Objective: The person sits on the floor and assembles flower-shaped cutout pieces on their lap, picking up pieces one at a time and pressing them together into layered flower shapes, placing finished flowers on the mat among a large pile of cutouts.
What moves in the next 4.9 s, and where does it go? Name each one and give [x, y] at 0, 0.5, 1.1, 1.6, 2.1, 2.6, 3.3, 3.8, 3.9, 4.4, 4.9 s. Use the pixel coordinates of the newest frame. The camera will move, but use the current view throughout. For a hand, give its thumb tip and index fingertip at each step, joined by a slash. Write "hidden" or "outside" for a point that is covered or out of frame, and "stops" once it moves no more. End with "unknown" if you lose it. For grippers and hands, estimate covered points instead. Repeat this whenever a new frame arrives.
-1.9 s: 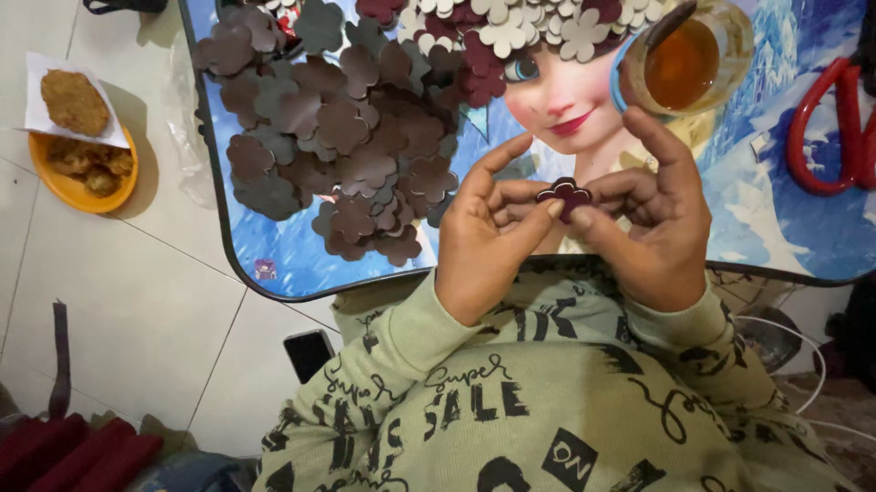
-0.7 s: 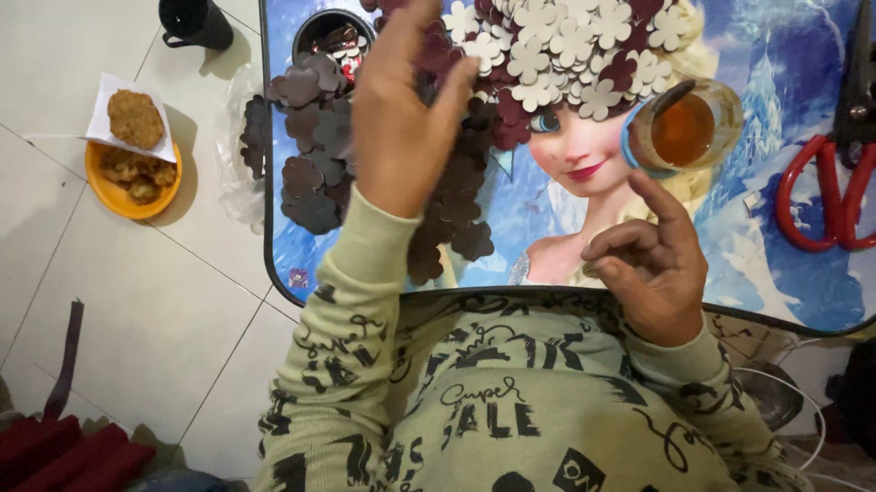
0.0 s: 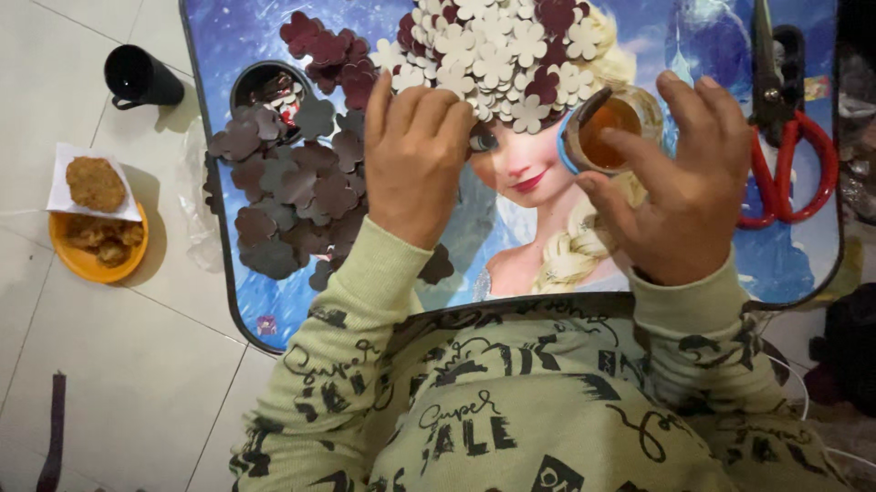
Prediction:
small maroon flower cutout with white back: hidden [499, 196] [474, 230] [457, 245] [456, 241] [457, 258] [427, 298] [445, 276] stops
left hand: [462, 128]/[464, 113] [479, 194]/[472, 153] [460, 244]/[431, 179] [446, 252]/[414, 184] [438, 247]/[406, 181] [439, 260]/[418, 195] [416, 292]/[421, 249] [319, 263]/[301, 242] [321, 260]/[305, 240] [342, 271]/[337, 256] [349, 253]/[345, 238]
right hand: [577, 175]/[615, 136] [581, 180]/[619, 146] [522, 265]/[518, 239] [479, 260]/[461, 240] [472, 261]/[457, 243] [477, 255]/[480, 229] [448, 291]/[449, 260] [462, 279]/[476, 249] [462, 277]/[476, 247] [464, 277]/[475, 241] [467, 279]/[479, 238]

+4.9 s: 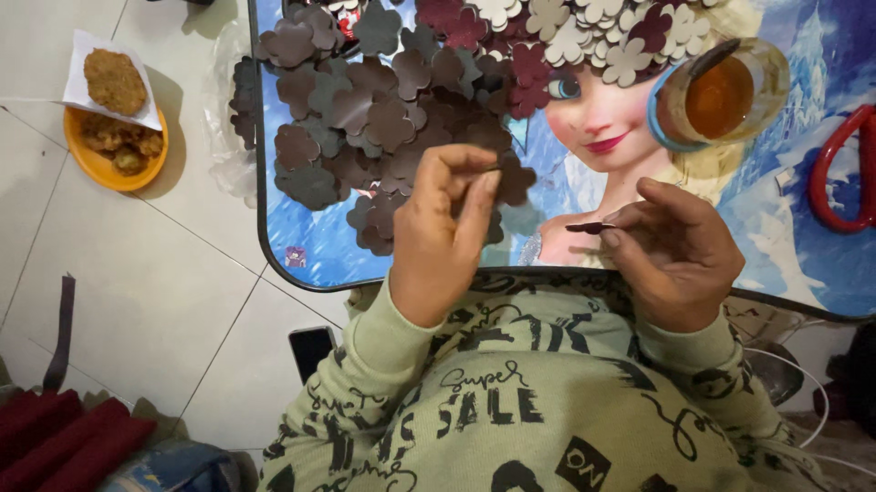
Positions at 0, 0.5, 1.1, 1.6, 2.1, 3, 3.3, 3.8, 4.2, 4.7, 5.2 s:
small maroon flower cutout with white back: [589, 228] [622, 228] [606, 216] [605, 212] [596, 206] [604, 212] [604, 213] [609, 211] [610, 212] [613, 208] [603, 198]
dark brown flower cutout: [512, 179] [600, 201] [596, 206] [595, 206] [593, 202] [602, 209] [602, 210] [607, 209] [607, 210] [612, 204] [602, 196]
left hand: [488, 182]/[483, 162] [576, 202]/[599, 174] [575, 208]/[600, 182] [575, 201]/[596, 173] [597, 216]/[587, 159] [601, 217]/[591, 164] [602, 218]/[590, 163] [599, 217]/[591, 163] [575, 194]/[580, 163] [601, 226]/[577, 156] [588, 213]/[541, 137]
right hand: [612, 236]/[647, 184] [653, 229]/[681, 168] [635, 212]/[655, 149] [627, 210]/[657, 146] [620, 207]/[652, 147] [628, 213]/[665, 143] [653, 204]/[678, 142] [630, 213]/[669, 146] [634, 212]/[676, 143] [636, 208]/[686, 146] [620, 213]/[670, 145]

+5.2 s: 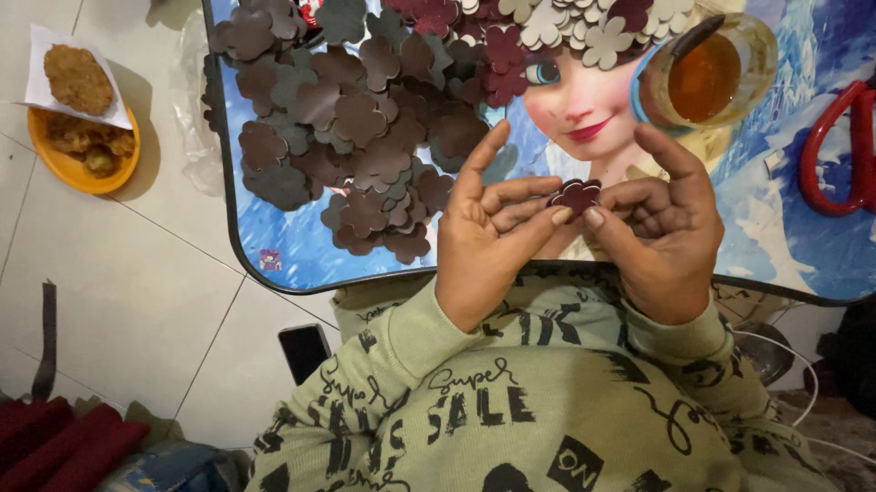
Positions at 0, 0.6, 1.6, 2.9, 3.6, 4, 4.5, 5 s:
small maroon flower cutout with white back: [575, 197] [609, 189] [619, 188] [630, 188] [627, 210] [632, 221] hidden hidden
dark brown flower cutout: [574, 194] [608, 186] [618, 185] [629, 185] [625, 207] [631, 218] hidden hidden
left hand: [557, 215]/[503, 129] [595, 215]/[543, 127] [612, 198]/[567, 120] [618, 202]/[581, 134] [625, 219]/[607, 155] [634, 228]/[621, 157] outside [500, 165]/[502, 140]
right hand: [594, 213]/[648, 135] [623, 201]/[675, 133] [637, 193]/[689, 130] [680, 201]/[742, 136] [639, 223]/[717, 150] [658, 231]/[752, 150] [650, 233]/[731, 152] [651, 229]/[734, 149]

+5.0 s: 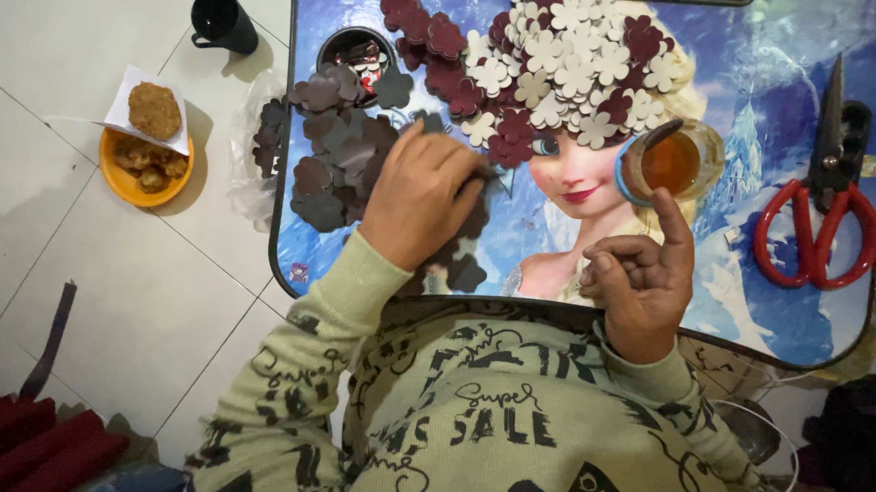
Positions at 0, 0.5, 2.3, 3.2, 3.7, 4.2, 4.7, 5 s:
small maroon flower cutout with white back: hidden hidden hidden [625, 136] [634, 224] [615, 226] [599, 220] [594, 219]
left hand: [480, 189]/[481, 167] [451, 118]/[442, 83] unknown
right hand: [602, 255]/[666, 194] [578, 260]/[638, 199] [587, 256]/[638, 198] [695, 245]/[682, 216] [670, 249]/[662, 233] [625, 245]/[624, 228] [618, 242]/[610, 218] [671, 213]/[675, 196]

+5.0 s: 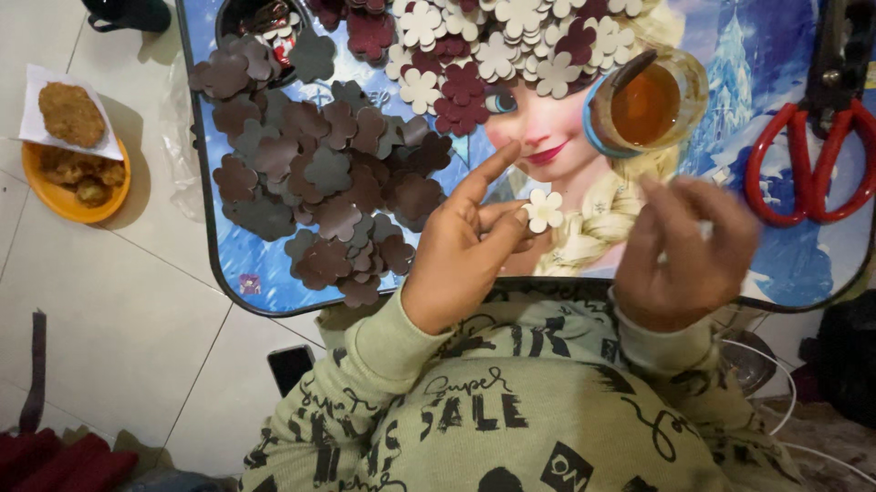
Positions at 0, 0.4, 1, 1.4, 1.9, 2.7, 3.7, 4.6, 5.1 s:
small maroon flower cutout with white back: [543, 209] [537, 214] [536, 214] [538, 211] [526, 212] [531, 218] [515, 231] [506, 230] [502, 235]
dark grey flower cutout: hidden hidden hidden hidden hidden hidden [401, 280] [410, 243] [449, 241]
left hand: [524, 217]/[514, 149] [516, 218]/[513, 164] [513, 219]/[505, 165] [515, 214]/[507, 160] [510, 213]/[506, 161] [508, 217]/[503, 164] [354, 315]/[332, 284] [385, 303]/[368, 279] [351, 186]/[325, 159]
right hand: [640, 192]/[644, 171] [597, 155]/[647, 112] [601, 185]/[645, 150] [584, 228]/[588, 203] [558, 232]/[537, 207] [586, 234]/[588, 209] [537, 242]/[572, 205] [528, 236]/[562, 208] [524, 244]/[556, 217]

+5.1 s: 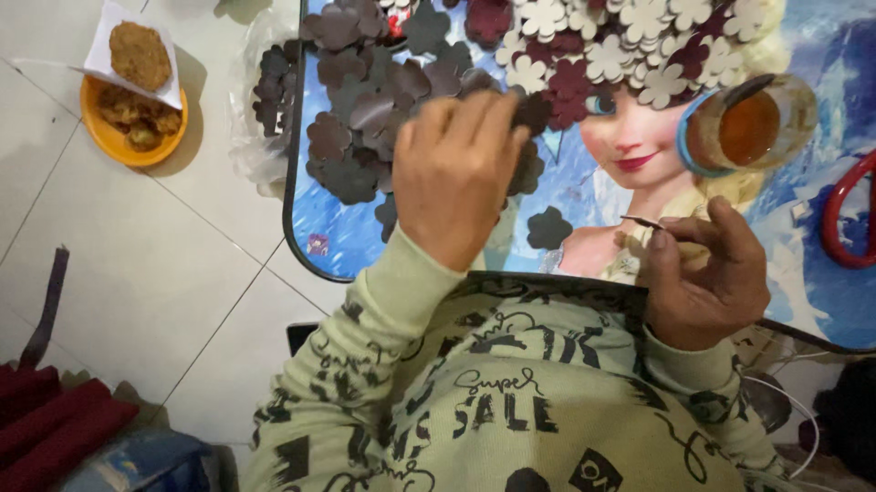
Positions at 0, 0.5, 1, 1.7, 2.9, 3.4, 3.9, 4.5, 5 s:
small maroon flower cutout with white back: [643, 221] [660, 218] [659, 219] [601, 271] [644, 222] stops
dark brown flower cutout: hidden hidden [611, 146] [609, 158] [638, 217] [630, 212] [634, 213] stops
left hand: [527, 145]/[517, 113] [578, 143]/[597, 112] [597, 150]/[597, 126] [576, 150]/[603, 129] [613, 207]/[643, 200] [604, 202]/[628, 186] [627, 213]/[617, 166] [635, 218]/[620, 161] [642, 218]/[626, 159]
right hand: [663, 233]/[717, 208] [678, 234]/[733, 202] [679, 233]/[734, 198] [625, 270]/[632, 194] [673, 220]/[712, 158] [664, 215]/[706, 161] [660, 215]/[704, 162] [681, 220]/[721, 168] [686, 226]/[726, 169]

